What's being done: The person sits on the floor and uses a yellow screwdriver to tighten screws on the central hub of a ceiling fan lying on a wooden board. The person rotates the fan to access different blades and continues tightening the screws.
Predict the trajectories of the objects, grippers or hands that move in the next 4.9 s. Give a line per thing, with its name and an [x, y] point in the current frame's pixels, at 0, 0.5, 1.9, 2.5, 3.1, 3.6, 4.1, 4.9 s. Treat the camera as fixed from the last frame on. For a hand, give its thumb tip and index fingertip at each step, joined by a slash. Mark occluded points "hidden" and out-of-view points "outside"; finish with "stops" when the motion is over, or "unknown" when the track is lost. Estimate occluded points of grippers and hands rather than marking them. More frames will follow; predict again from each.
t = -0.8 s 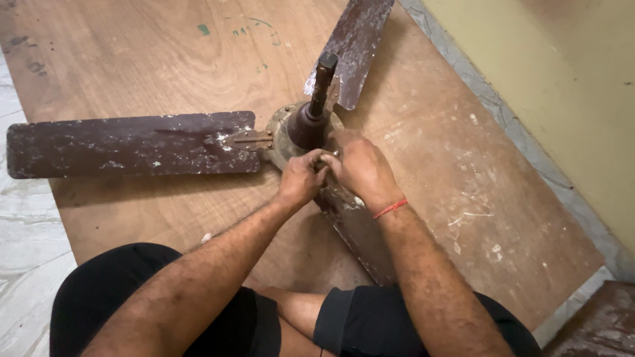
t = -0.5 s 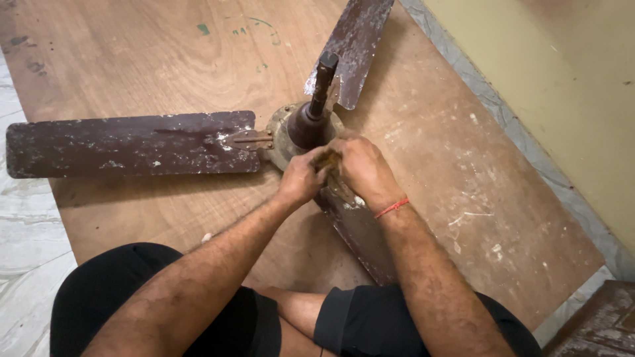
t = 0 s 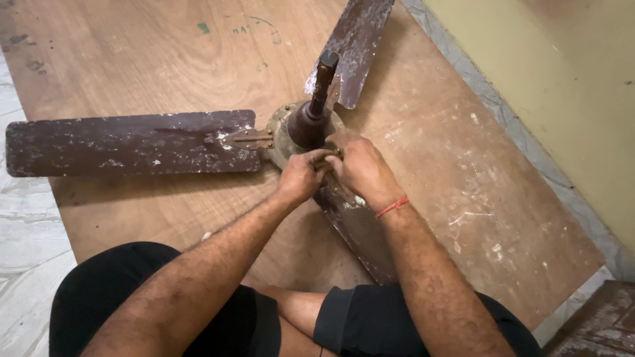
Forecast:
yellow screwdriver: [335, 154] [334, 154] [350, 150] [343, 154] [342, 156] [343, 156] [348, 157] [343, 150]
left hand: [331, 165]/[331, 152] [328, 167]/[327, 158] [323, 188]/[309, 175] [323, 188]/[316, 159] stops
right hand: [331, 156]/[331, 141] [324, 156]/[332, 144] [344, 145]/[351, 142] [338, 144]/[354, 152] [348, 147]/[343, 146] [346, 153]/[346, 149] [356, 149]/[356, 152] [343, 151]/[343, 136]

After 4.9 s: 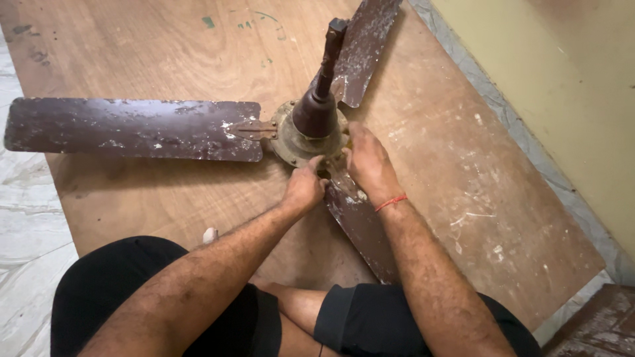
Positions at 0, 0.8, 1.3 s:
yellow screwdriver: [347, 147] [350, 137] [352, 134]
left hand: [325, 181]/[320, 155] [327, 176]/[326, 186] [330, 176]/[335, 183]

